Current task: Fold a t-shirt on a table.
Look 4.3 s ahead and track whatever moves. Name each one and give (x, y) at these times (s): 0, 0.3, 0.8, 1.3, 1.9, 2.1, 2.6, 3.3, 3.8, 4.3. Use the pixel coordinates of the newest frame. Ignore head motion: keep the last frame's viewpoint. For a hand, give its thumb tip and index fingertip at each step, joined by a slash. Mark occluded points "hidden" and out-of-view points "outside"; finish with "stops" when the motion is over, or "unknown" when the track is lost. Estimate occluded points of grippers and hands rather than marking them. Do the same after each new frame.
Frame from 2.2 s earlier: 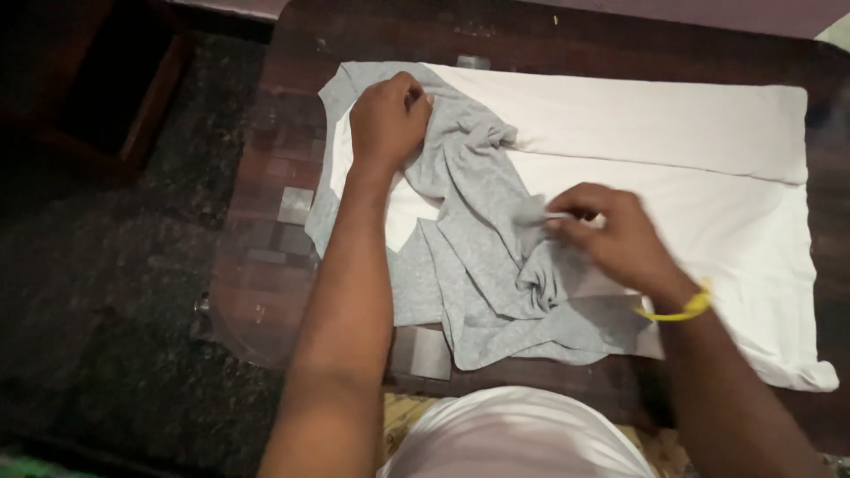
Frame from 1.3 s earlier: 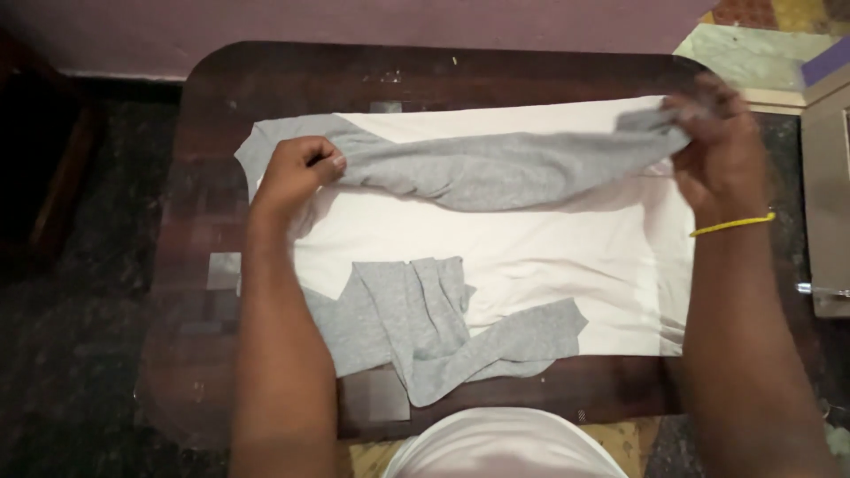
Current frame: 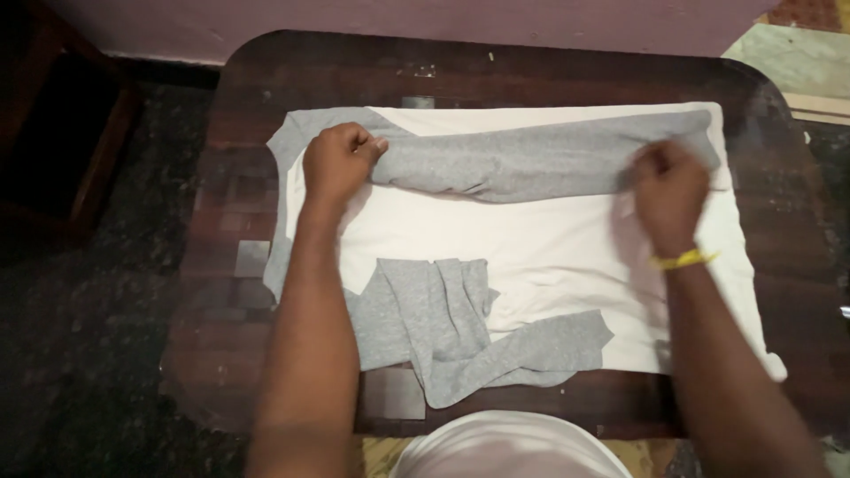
white t-shirt with long grey sleeves: (507, 242) (503, 242) (494, 251) (527, 252) (560, 253) (557, 248) (557, 231) stops
left hand: (385, 147)/(373, 158) (383, 134)/(369, 148) (385, 136)/(371, 147) (393, 133)/(371, 148) (398, 132)/(379, 144) (397, 128)/(376, 143) (449, 136)/(433, 105) (416, 128)/(379, 93) (432, 129)/(398, 83) (395, 261)/(395, 196)
right hand: (640, 164)/(635, 159) (529, 194)/(517, 194) (521, 193)/(510, 194) (491, 164)/(497, 170) (489, 170)/(494, 195) (514, 181)/(513, 194) (597, 150)/(595, 150) (602, 143)/(617, 106) (659, 142)/(689, 104) (699, 251)/(708, 219)

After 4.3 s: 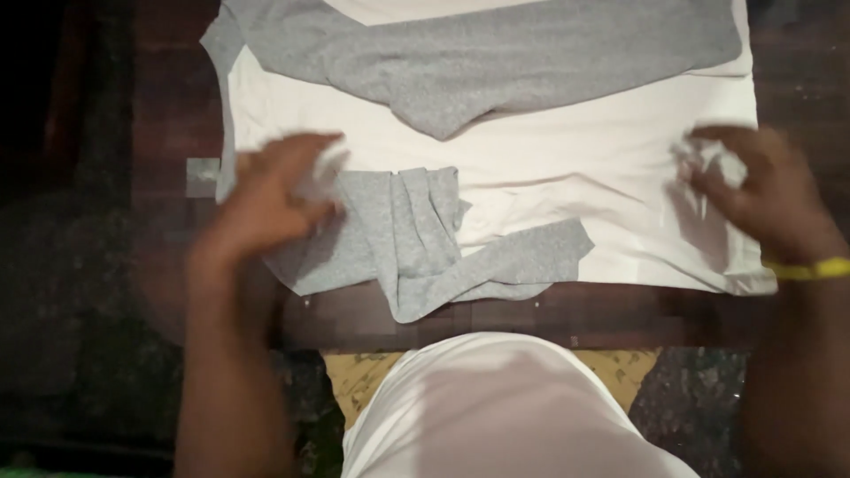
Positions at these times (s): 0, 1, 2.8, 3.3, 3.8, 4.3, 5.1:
white t-shirt with long grey sleeves: (489, 146) (495, 153) (507, 115) (497, 126) (515, 121) (473, 130) (463, 119)
left hand: (335, 202)/(328, 129) (245, 225)/(238, 211) (316, 202)/(290, 141) (296, 166)/(275, 160) (227, 81)/(232, 37) (240, 72)/(213, 52) (205, 56)/(206, 46)
right hand: (686, 169)/(700, 131) outside (671, 62)/(668, 58) unknown

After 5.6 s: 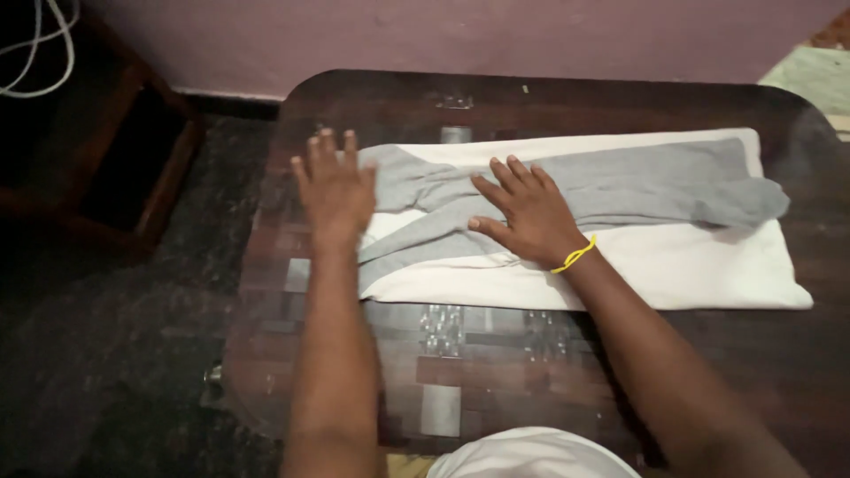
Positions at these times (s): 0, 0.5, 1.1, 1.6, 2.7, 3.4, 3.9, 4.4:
white t-shirt with long grey sleeves: (558, 220) (558, 220) (581, 212) (561, 215) (557, 222) (538, 224) (533, 227) (556, 227)
left hand: (373, 162)/(346, 130) (479, 194)/(460, 174) (451, 211)/(447, 199) (459, 213)/(445, 200) (449, 205)/(440, 188) (434, 190)/(427, 190) (425, 195)/(418, 191) (409, 196)/(408, 188)
right hand: (469, 223)/(476, 174) (766, 187)/(764, 167) (785, 188)/(788, 176) (782, 228)/(799, 191) (822, 46)/(800, 51) (800, 86)/(794, 71) outside outside

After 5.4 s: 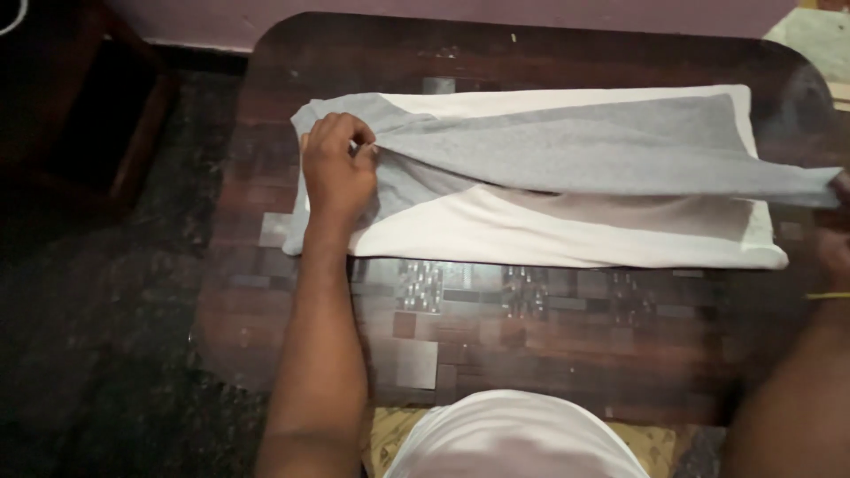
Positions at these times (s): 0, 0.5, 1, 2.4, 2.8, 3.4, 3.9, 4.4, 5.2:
white t-shirt with long grey sleeves: (529, 177) (551, 180) (510, 164) (523, 169) (523, 169) (505, 167) (524, 167) (480, 171) (473, 162)
left hand: (373, 149)/(365, 144) (391, 179)/(383, 158) (368, 146)/(363, 135) (490, 143)/(464, 102) (393, 128)/(351, 95) (679, 179)/(676, 128) (633, 91)/(655, 106) (638, 154)/(625, 121) (514, 105)/(504, 43)

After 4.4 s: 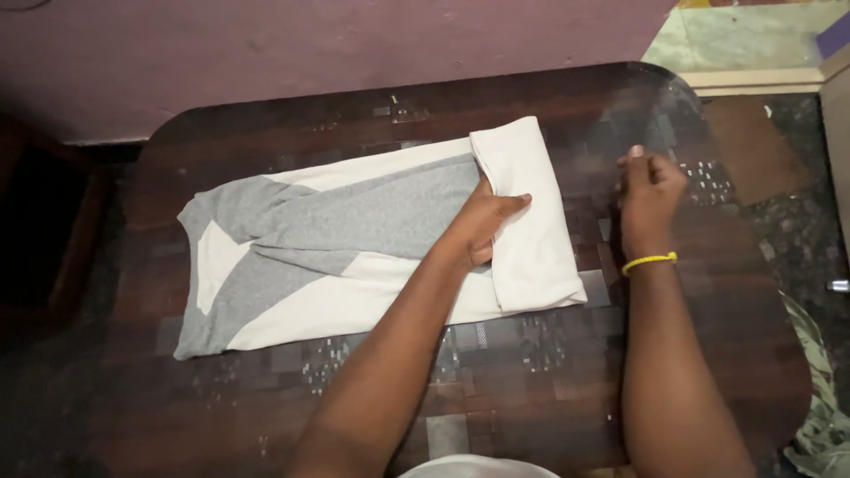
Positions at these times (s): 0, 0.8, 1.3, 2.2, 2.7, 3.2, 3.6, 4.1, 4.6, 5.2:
white t-shirt with long grey sleeves: (385, 242) (372, 237) (350, 249) (340, 241) (374, 234) (376, 231) (376, 231) (370, 231) (368, 239) (387, 242)
left hand: (529, 200)/(517, 167) (389, 184)/(374, 126) (333, 204)/(319, 149) (257, 271)/(190, 214) (279, 274)/(233, 223) (396, 255)/(359, 213) (395, 199)/(368, 163) (395, 199)/(368, 163) (391, 202)/(363, 166) (387, 210)/(359, 175)
right hand: (633, 148)/(618, 164) (515, 183)/(515, 170) (399, 236)/(398, 186) (394, 225)/(417, 185) (457, 212)/(470, 178) (418, 232)/(426, 189) (482, 191)/(470, 165) (478, 264)/(493, 234) (529, 271)/(490, 247) (435, 128)/(428, 123)

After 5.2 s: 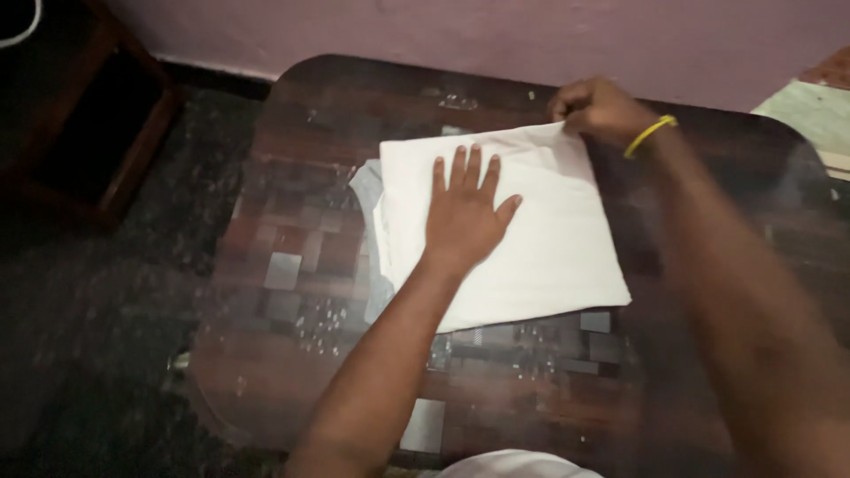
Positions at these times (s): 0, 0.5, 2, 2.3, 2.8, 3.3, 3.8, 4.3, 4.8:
white t-shirt with long grey sleeves: (494, 228) (501, 225) (480, 213) (454, 225) (450, 228) (450, 228) (451, 226) (472, 231) (578, 254)
left hand: (518, 198)/(493, 156) (521, 188)/(476, 141) (441, 201)/(451, 160) (408, 216)/(409, 173) (491, 168)/(491, 137) (450, 144)/(439, 127) (516, 219)/(475, 167) (502, 202)/(494, 132) (526, 233)/(530, 155)
right hand: (571, 129)/(563, 123) (552, 137)/(566, 109) (430, 300)/(431, 266) (426, 337)/(430, 294) (430, 263)/(469, 204) (428, 293)/(418, 259) (503, 292)/(487, 273) (621, 219)/(587, 211) (668, 203)/(611, 197)

